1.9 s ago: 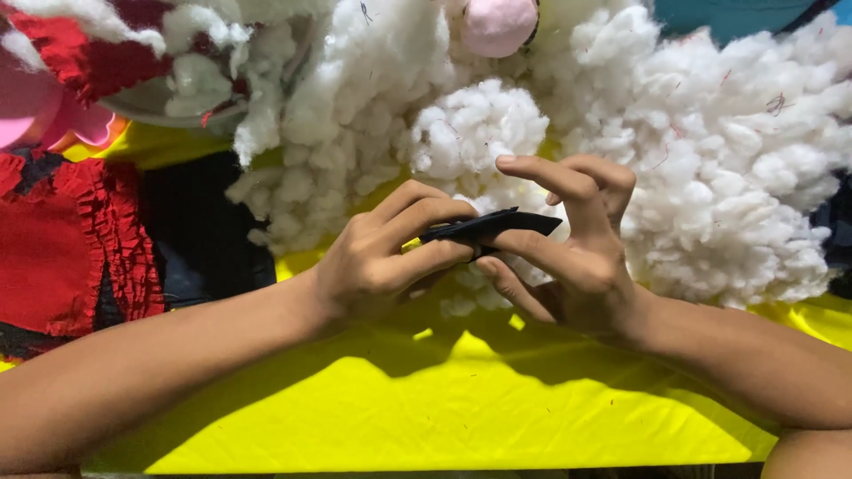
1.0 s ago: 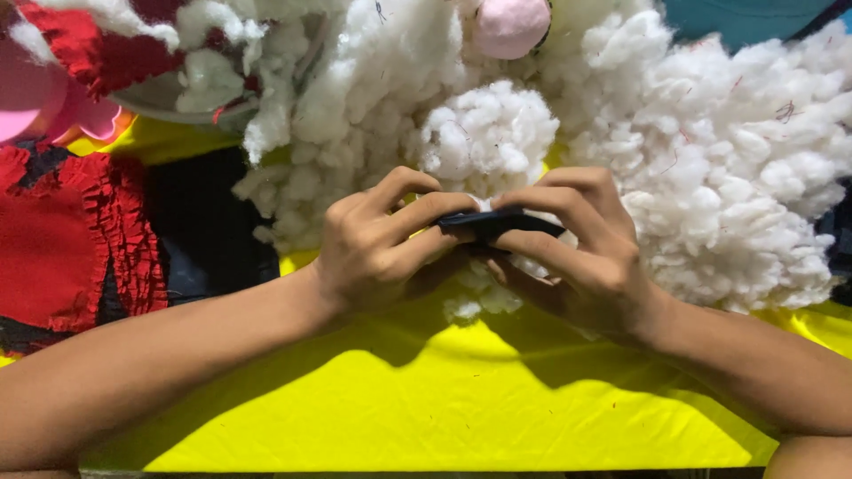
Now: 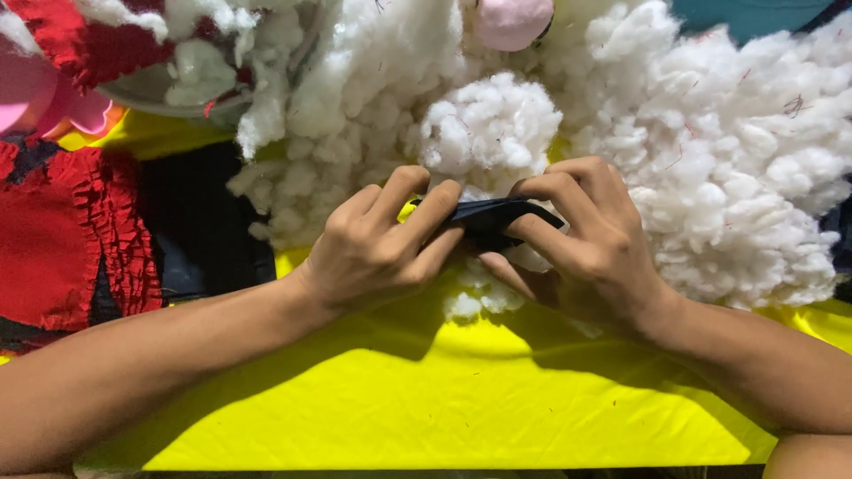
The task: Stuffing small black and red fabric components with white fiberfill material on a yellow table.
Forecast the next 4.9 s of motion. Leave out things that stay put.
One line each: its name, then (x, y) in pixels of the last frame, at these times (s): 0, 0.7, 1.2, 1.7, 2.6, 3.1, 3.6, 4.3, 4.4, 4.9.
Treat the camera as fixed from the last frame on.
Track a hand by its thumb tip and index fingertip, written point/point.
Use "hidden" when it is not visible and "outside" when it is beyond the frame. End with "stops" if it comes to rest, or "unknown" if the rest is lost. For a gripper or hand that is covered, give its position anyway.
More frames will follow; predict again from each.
black fabric pouch: (495, 217) (481, 182) (498, 184) (507, 189) (498, 227) (508, 223) (508, 223) (503, 218) stops
small white fiberfill tuft: hidden hidden (480, 242) (499, 234) hidden hidden hidden hidden hidden hidden
left hand: (450, 197)/(436, 229) (445, 200)/(422, 180) (475, 264)/(448, 174) (463, 219)/(446, 220) (478, 253)/(462, 246) (477, 246)/(464, 241) (466, 235)/(478, 229) (466, 232)/(457, 229) (465, 235)/(457, 232) (463, 239)/(452, 236)
right hand: (477, 245)/(512, 220) (537, 198)/(555, 148) (510, 267)/(500, 242) (519, 256)/(520, 240) (519, 286)/(501, 259) (502, 236)/(507, 225) (495, 258)/(495, 244) (505, 234)/(499, 230) (500, 244)/(491, 234) (481, 257)/(520, 219)

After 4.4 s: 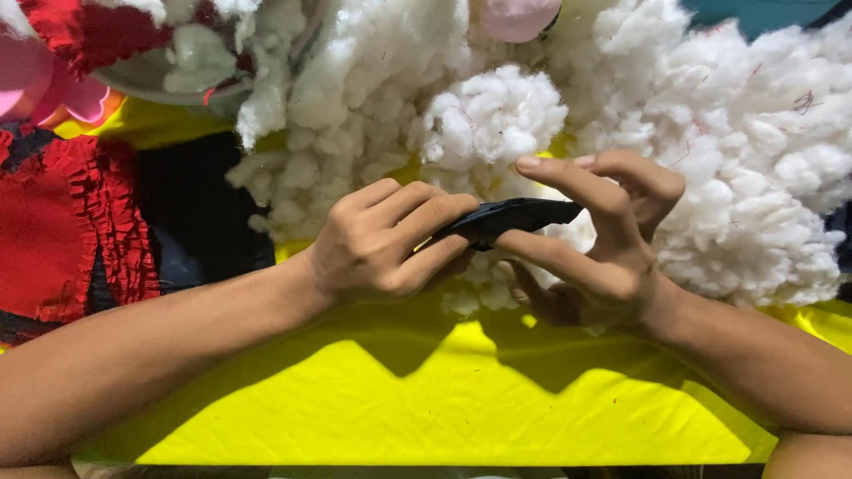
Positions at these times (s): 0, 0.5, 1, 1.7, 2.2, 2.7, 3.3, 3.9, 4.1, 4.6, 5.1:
black fabric pouch: (509, 217) (509, 218) (507, 214) (509, 217) (499, 206) (508, 196) (502, 199) (502, 194) (500, 193) (476, 105) (491, 141)
left hand: (472, 231)/(463, 228) (471, 235)/(458, 232) (475, 228)/(491, 221) (467, 228)/(470, 221) (466, 205)/(447, 215) (472, 203)/(470, 210) (470, 202)/(452, 213) (461, 191)/(453, 207) (464, 192)/(452, 210) (429, 180)/(431, 148) (454, 201)/(445, 170)
right hand: (507, 241)/(499, 231) (488, 254)/(528, 215) (486, 268)/(515, 231) (469, 283)/(494, 237) (472, 265)/(542, 213) (473, 249)/(535, 204) (480, 237)/(530, 202) (476, 229)/(524, 207) (478, 233)/(526, 211) (500, 258)/(539, 209) (487, 237)/(500, 220)

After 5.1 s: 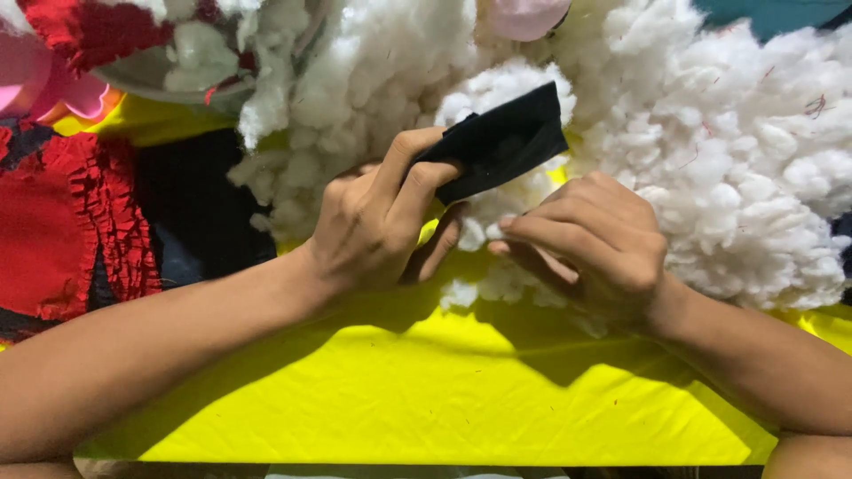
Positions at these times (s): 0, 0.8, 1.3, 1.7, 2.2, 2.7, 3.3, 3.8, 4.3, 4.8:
black fabric pouch: (495, 144) (500, 154) (503, 158) (504, 171) (503, 171) (517, 166) (515, 168) (516, 173) stops
small white fiberfill tuft: (495, 230) (514, 208) (511, 208) (507, 208) (503, 207) (510, 205) (538, 185) (561, 174) (648, 200) (587, 196)
left hand: (457, 204)/(448, 172) (476, 212)/(460, 179) (477, 210)/(476, 190) (476, 200)/(473, 200) (478, 196)/(465, 216) (473, 199)/(495, 188) (481, 188)/(476, 199) (483, 193)/(468, 199) (483, 192)/(478, 194) (482, 188)/(483, 194)
right hand: (490, 241)/(504, 225) (526, 230)/(517, 198) (507, 234)/(536, 238) (552, 241)/(500, 198) (518, 202)/(499, 197) (516, 195)/(513, 206) (537, 174)/(550, 190) (553, 165)/(572, 184) (656, 205)/(687, 222) (603, 210)/(646, 226)

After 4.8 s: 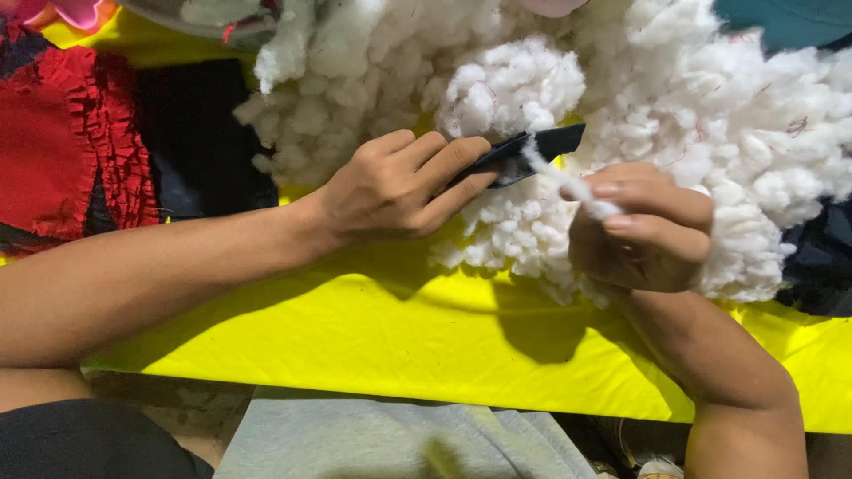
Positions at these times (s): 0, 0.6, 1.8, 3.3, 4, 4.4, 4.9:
black fabric pouch: (516, 154) (520, 159) (515, 176) (502, 191) (522, 169) (528, 175) (518, 191)
small white fiberfill tuft: (575, 186) (527, 181) hidden hidden hidden hidden hidden
left hand: (481, 163)/(480, 168) (480, 178)/(516, 183) (447, 180)/(498, 180) (475, 191)/(492, 173) (498, 215)/(509, 156) (504, 183)/(524, 150) (497, 206)/(508, 174)
right hand: (587, 201)/(621, 222) (521, 198)/(531, 187) (481, 187)/(527, 185) (533, 193)/(528, 184) (533, 215)/(543, 161) (533, 202)/(544, 162) (545, 213)/(559, 192)

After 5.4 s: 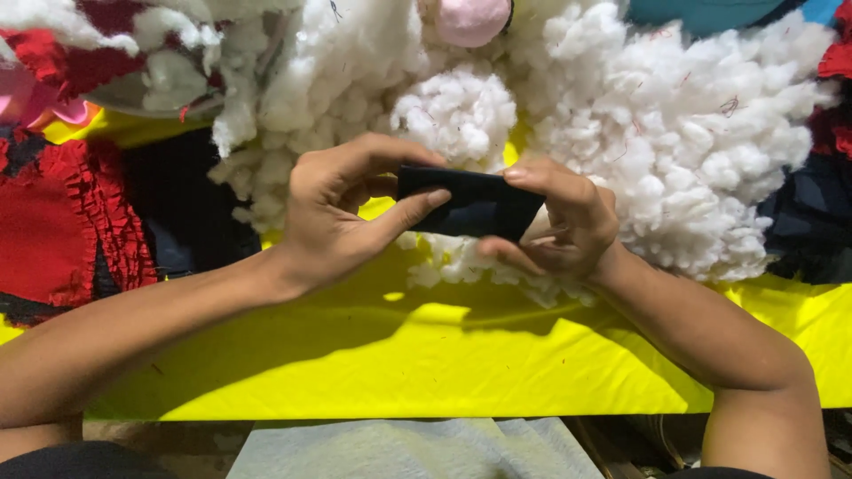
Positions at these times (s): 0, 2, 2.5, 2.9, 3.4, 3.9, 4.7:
left hand: (444, 201)/(437, 162) (460, 261)/(494, 231) (454, 255)/(490, 233) (459, 256)/(478, 240) (466, 246)/(474, 236) (416, 228)/(424, 212) (152, 180)/(175, 196)

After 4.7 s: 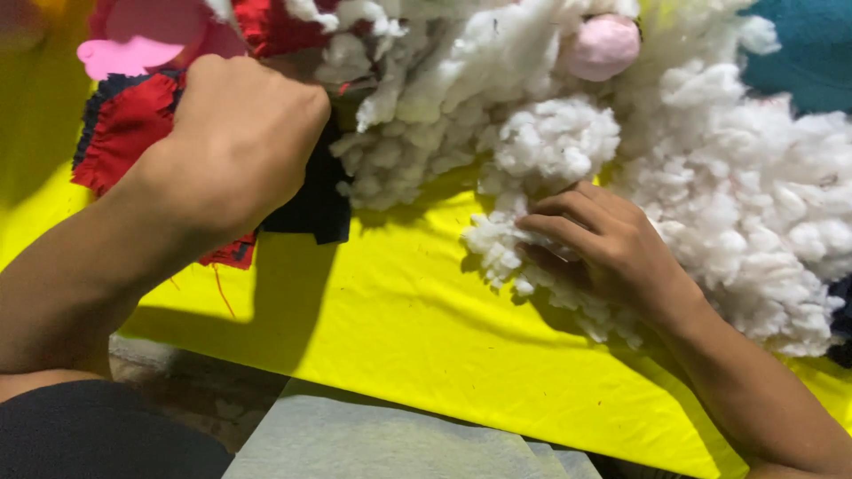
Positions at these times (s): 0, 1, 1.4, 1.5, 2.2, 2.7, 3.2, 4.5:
red frayed fabric piece: (130, 130) (130, 130) (130, 130) (130, 130) (110, 133) (580, 242) (573, 159) (536, 169)
left hand: (269, 138)/(283, 155) (269, 191)/(256, 149) (244, 178)/(167, 126) (244, 178)/(175, 114) (95, 115)/(80, 100) (490, 164)/(509, 120) (509, 181)/(529, 160) (532, 214)/(520, 210)
right hand: (520, 244)/(524, 223) (518, 246)/(521, 223) (520, 245)/(523, 223) (521, 246)/(523, 223) (520, 246)/(520, 222) (555, 335)/(557, 289) (596, 207)/(620, 237) (567, 238)/(554, 217)

